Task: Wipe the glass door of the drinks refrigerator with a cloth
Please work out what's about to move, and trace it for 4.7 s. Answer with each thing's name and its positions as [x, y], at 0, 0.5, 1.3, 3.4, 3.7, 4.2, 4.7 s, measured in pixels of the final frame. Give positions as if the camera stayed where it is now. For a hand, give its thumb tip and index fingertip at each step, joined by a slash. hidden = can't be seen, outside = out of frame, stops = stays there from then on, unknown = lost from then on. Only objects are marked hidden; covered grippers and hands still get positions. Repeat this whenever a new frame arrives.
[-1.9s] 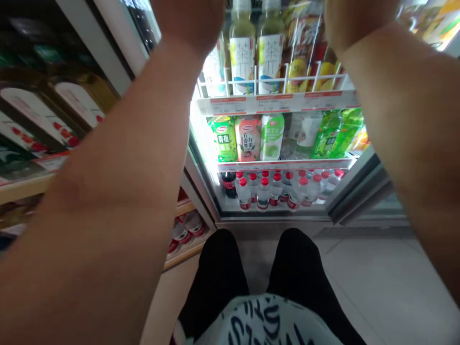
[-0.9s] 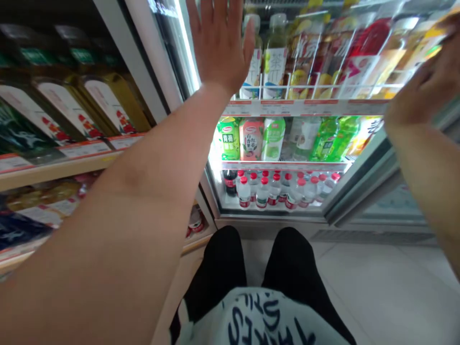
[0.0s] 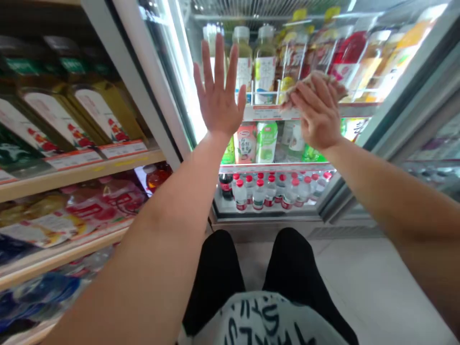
beige cleaning cloth: [315, 90] [351, 84] [324, 125] [327, 145] [312, 129] [299, 128] [270, 133]
left hand: [241, 88]/[234, 47] [244, 90]/[231, 45] [240, 89]/[231, 46] [244, 95]/[231, 36] [242, 95]/[231, 42] [234, 104]/[234, 69] [234, 127]/[236, 103]
right hand: [297, 109]/[286, 92] [331, 107]/[330, 82] [311, 143]/[301, 128] [323, 149]/[331, 129] [310, 140]/[308, 120] [297, 135]/[285, 120] [269, 136]/[250, 127]

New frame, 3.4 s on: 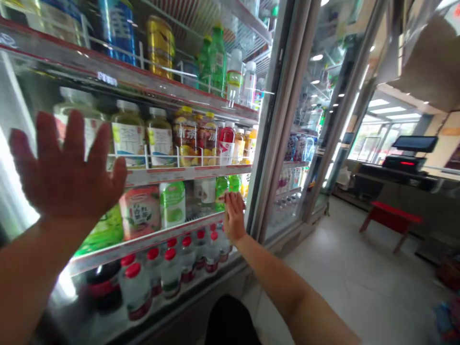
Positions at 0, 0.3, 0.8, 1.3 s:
beige cleaning cloth: [232, 200] [217, 190] [206, 191] [174, 202]
left hand: [133, 169]/[107, 121] [132, 167]/[107, 126] [119, 177]/[115, 146] [120, 203]/[123, 176]
right hand: [231, 203]/[231, 188] [219, 199]/[212, 183] [205, 197]/[191, 185] [174, 205]/[148, 199]

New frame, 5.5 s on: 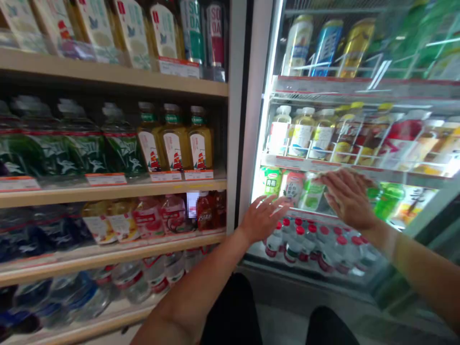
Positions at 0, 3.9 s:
left hand: [269, 221]/[281, 213] [296, 203]/[303, 179]

